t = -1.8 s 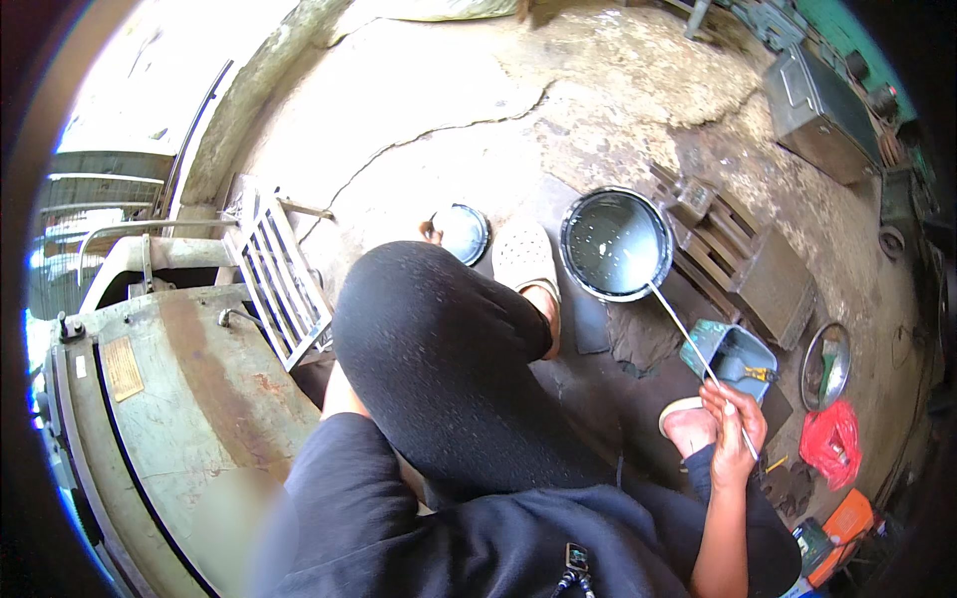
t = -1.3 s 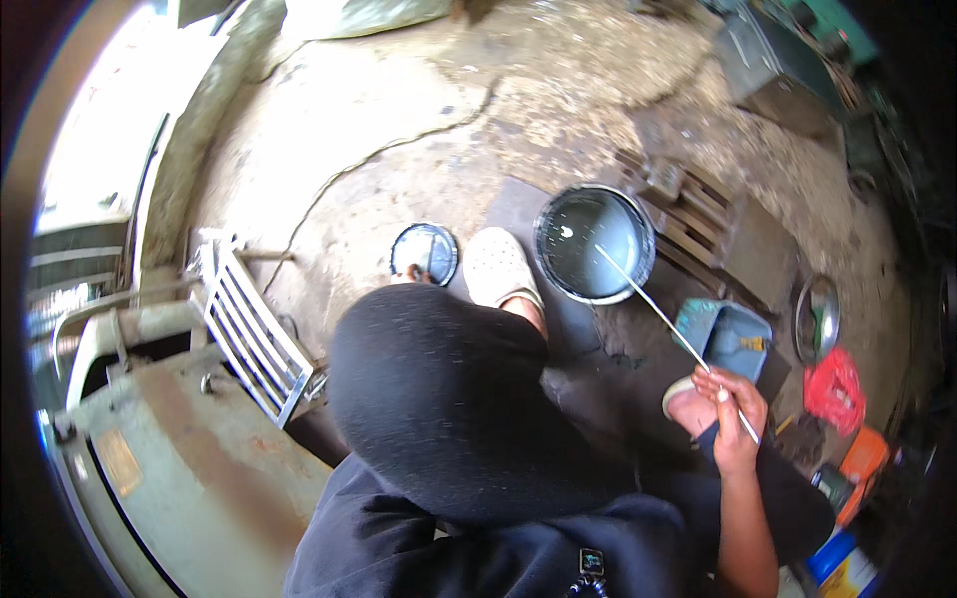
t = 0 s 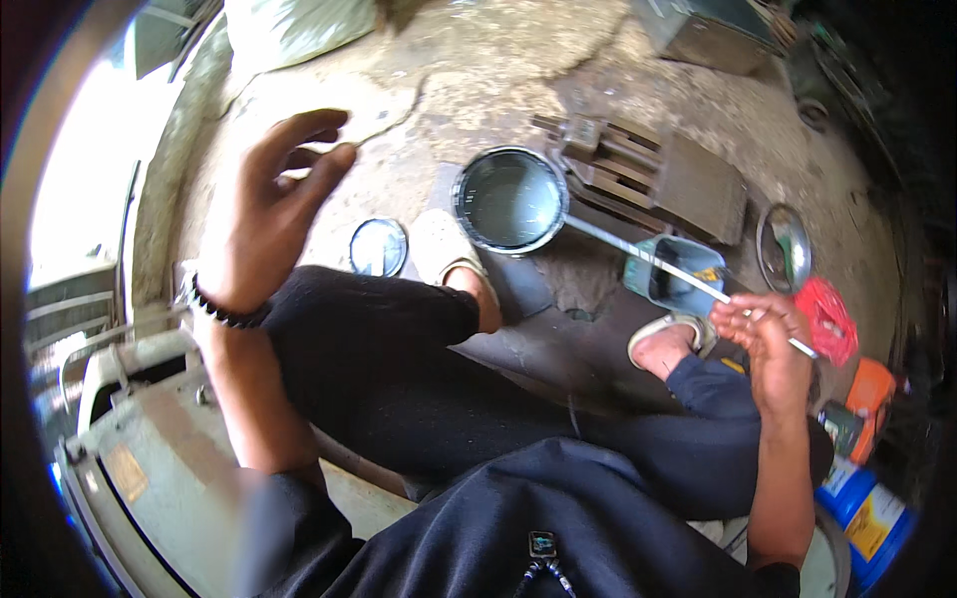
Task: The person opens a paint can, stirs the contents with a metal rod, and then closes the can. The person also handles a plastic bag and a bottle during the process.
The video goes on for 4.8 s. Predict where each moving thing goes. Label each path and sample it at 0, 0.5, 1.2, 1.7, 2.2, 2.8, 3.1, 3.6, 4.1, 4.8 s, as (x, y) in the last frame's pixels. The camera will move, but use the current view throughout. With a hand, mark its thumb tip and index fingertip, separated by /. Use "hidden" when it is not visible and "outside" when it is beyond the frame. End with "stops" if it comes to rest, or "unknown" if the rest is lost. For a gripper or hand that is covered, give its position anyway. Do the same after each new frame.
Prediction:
thin metal stirring rod: (688, 280) (769, 353) (806, 395) (811, 378) stops
left hand: (342, 154)/(336, 124) (333, 149)/(335, 137) (347, 148)/(347, 142) (307, 181)/(309, 178) (320, 183)/(318, 182) (333, 169)/(332, 166) (388, 121)/(389, 117) (523, 141)/(524, 118) (535, 180)/(552, 136) (388, 176)/(419, 128)
right hand: (759, 310)/(738, 301) (889, 461)/(893, 441) (773, 395)/(781, 393) (788, 382)/(793, 380) (787, 386)/(794, 379) (784, 390)/(795, 380) (804, 388)/(823, 375) (871, 282)/(875, 266) (715, 277)/(737, 262) (545, 276)/(592, 219)

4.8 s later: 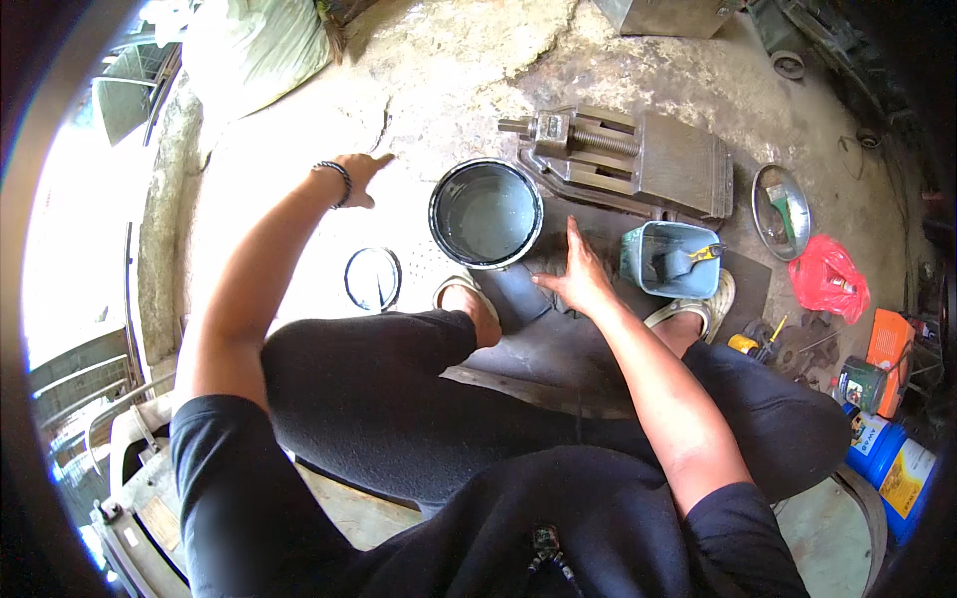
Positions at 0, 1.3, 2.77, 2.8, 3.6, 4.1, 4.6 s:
green paint can: (486, 215) (613, 282) (616, 271) stops
left hand: (366, 208)/(389, 154) (523, 325)/(561, 258) (578, 273)/(604, 210) (576, 271)/(605, 209) (601, 262)/(618, 202) (602, 261)/(618, 201) unknown
right hand: (536, 282)/(576, 216) (579, 379)/(662, 292) (581, 338)/(617, 292) (582, 337)/(617, 292) (580, 320)/(603, 292) (586, 322)/(607, 290) (596, 321)/(617, 288)

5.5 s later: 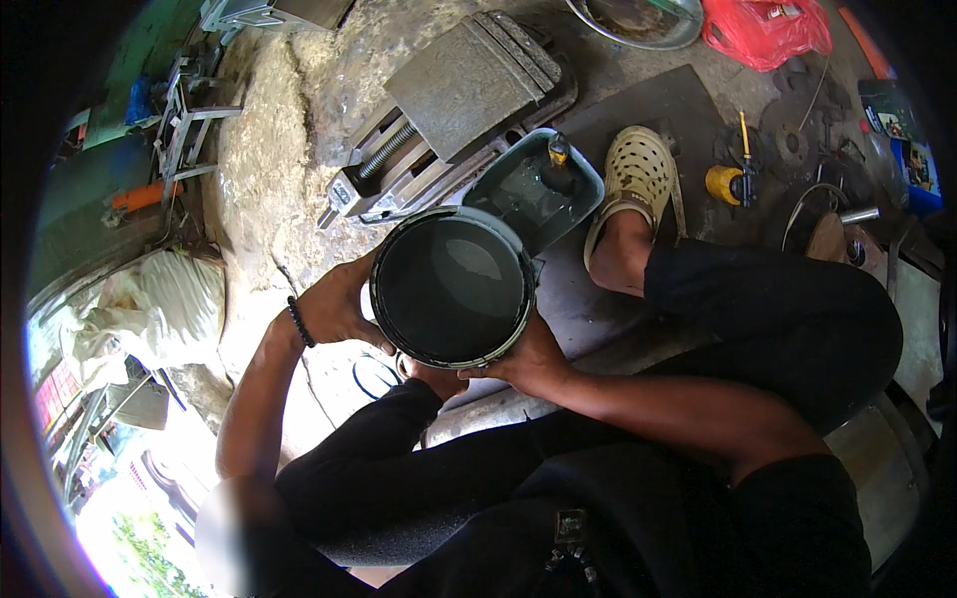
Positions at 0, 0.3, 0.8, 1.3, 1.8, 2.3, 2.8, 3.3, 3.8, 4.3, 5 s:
green paint can: (452, 289) (450, 290) (446, 295) (441, 297) (405, 316) (325, 316) (344, 314) stops
round paint can lid: (375, 375) (375, 375) (375, 375) (375, 375) (375, 375) (375, 375) (375, 375) (375, 375) (375, 375) (366, 377) (261, 420)
flat metal strip: hidden hidden hidden hidden (386, 386) (386, 386) (386, 386) (386, 386) (386, 386) (377, 380) (261, 428)
left hand: (390, 361)/(405, 247) (392, 352)/(406, 245) (389, 351)/(405, 254) (391, 349)/(404, 258) (379, 369)/(369, 275) (343, 369)/(296, 302) (364, 358)/(323, 305) (390, 371)/(387, 377) (406, 382)/(405, 389) (388, 381)/(389, 382) (305, 403)/(302, 398)
right hand: (461, 378)/(499, 273) (459, 375)/(492, 282) (458, 376)/(479, 297) (458, 376)/(476, 303) (447, 374)/(443, 316) (391, 343)/(373, 278) (401, 326)/(373, 265) (506, 314)/(479, 256) (484, 320)/(473, 273) (417, 379)/(408, 347) (323, 407)/(335, 409)

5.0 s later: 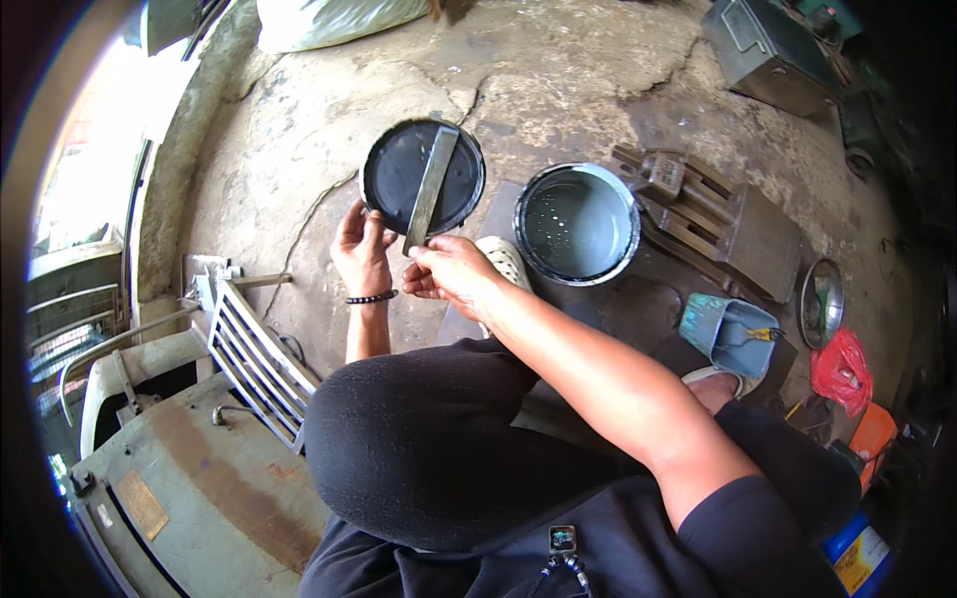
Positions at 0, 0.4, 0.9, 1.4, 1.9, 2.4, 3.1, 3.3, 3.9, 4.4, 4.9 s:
round paint can lid: (423, 178) (494, 146) (612, 254) (684, 244) (687, 215) (685, 209) (666, 210) (672, 216) (666, 227) (675, 232) (684, 237)
flat metal strip: (431, 190) (554, 201) (755, 283) (746, 228) (796, 174) (669, 179) (667, 180) (671, 191) (669, 199) (663, 185) (685, 186)
left hand: (374, 211)/(369, 201) (440, 189)/(430, 172) (499, 277)/(517, 268) (524, 264)/(535, 221) (574, 234)/(526, 172) (580, 236)/(534, 172) (581, 230)/(532, 174) (587, 240)/(541, 181) (612, 239)/(591, 192) (605, 222)/(623, 207) (614, 222)/(617, 208)
right hand: (410, 246)/(408, 260) (533, 244)/(524, 256) (735, 314)/(725, 319) (697, 256)/(688, 265) (704, 203)/(701, 208) (629, 199)/(612, 191) (646, 211)/(633, 203) (639, 220)/(625, 209) (637, 220)/(625, 213) (639, 197)/(622, 186) (646, 208)/(635, 199)

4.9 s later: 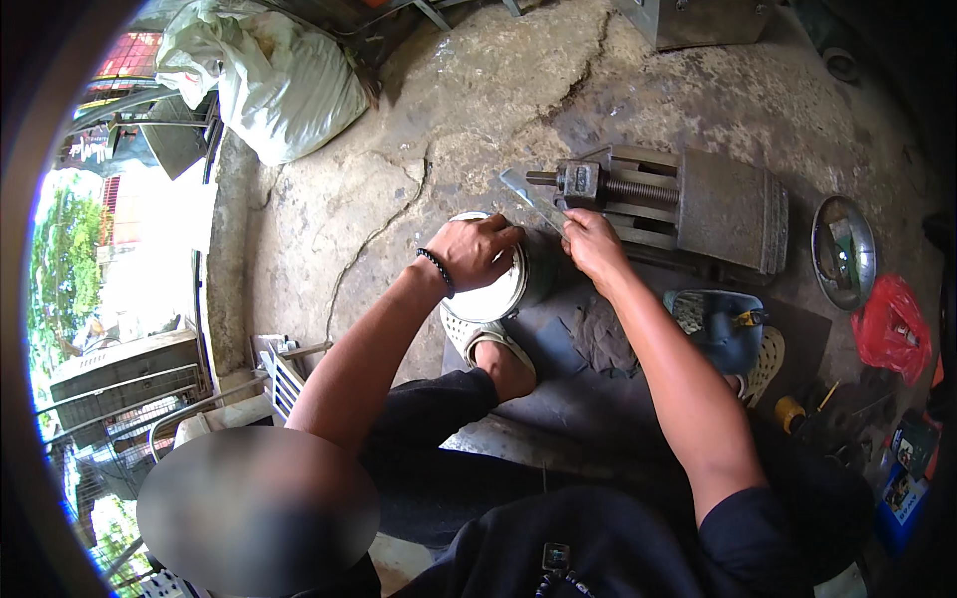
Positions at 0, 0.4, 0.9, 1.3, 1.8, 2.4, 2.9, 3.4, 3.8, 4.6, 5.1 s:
round paint can lid: (481, 269) (453, 253) (386, 225) (406, 236) (414, 235) (466, 252) (486, 265) (484, 260) (481, 262) (469, 259) (443, 241)
flat metal strip: (535, 202) (553, 198) (512, 261) (552, 260) (587, 277) (594, 275) (601, 185) (904, 313) (943, 312) (919, 428) (839, 412)
left hand: (509, 255)/(515, 239) (494, 260)/(480, 231) (396, 236)/(383, 207) (416, 235)/(398, 195) (419, 222)/(401, 178) (475, 260)/(473, 211) (531, 294)/(554, 255) (536, 277)/(523, 239) (532, 251)/(491, 207) (487, 242)/(460, 203) (454, 226)/(437, 192)
right hand: (563, 224)/(555, 218) (590, 237)/(587, 216) (563, 257)/(526, 251) (623, 251)/(584, 244) (578, 294)/(598, 258) (603, 269)/(604, 265) (617, 199)/(609, 178) (934, 290)/(934, 263) unknown

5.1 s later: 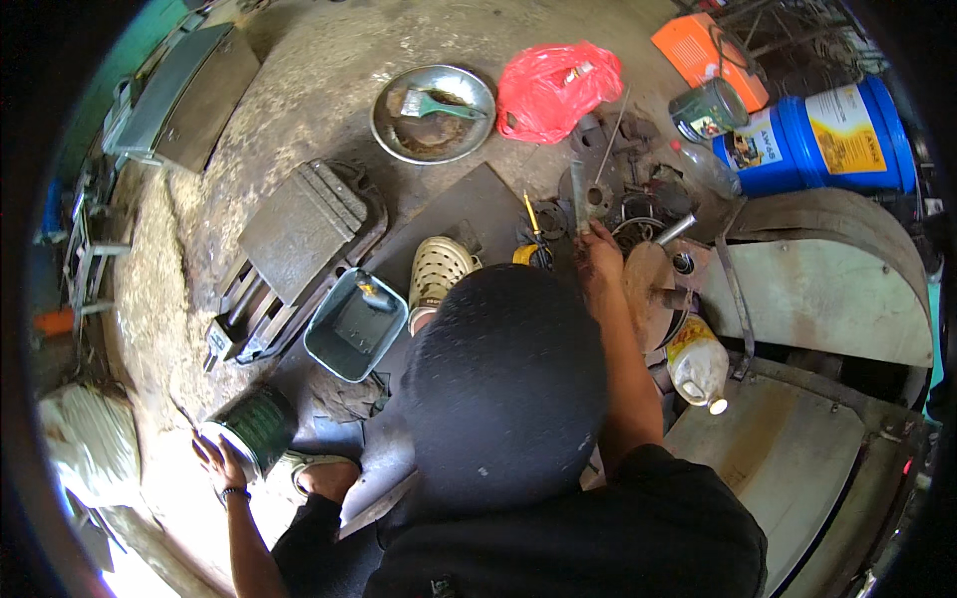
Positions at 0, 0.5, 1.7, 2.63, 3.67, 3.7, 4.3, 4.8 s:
green paint can: (254, 429) (254, 429) (254, 429) (254, 429) (240, 436) (236, 438) (98, 366) (600, 83)
round paint can lid: (226, 450) (228, 453) (251, 427) (239, 443) (236, 435) (232, 437) (53, 295) (604, 55)
flat metal strip: (580, 197) (548, 217) hidden hidden hidden hidden hidden (628, 218)
left hand: (219, 436)/(194, 428) (216, 438)/(193, 432) (204, 428)/(212, 422) (213, 454)/(224, 431) (202, 442)/(213, 422) (195, 442)/(204, 422) unknown
right hand: (585, 232)/(588, 219) (562, 240)/(564, 236) (174, 463)/(187, 453) (188, 485)/(207, 486) (240, 439)/(248, 402) (234, 438)/(240, 399) unknown

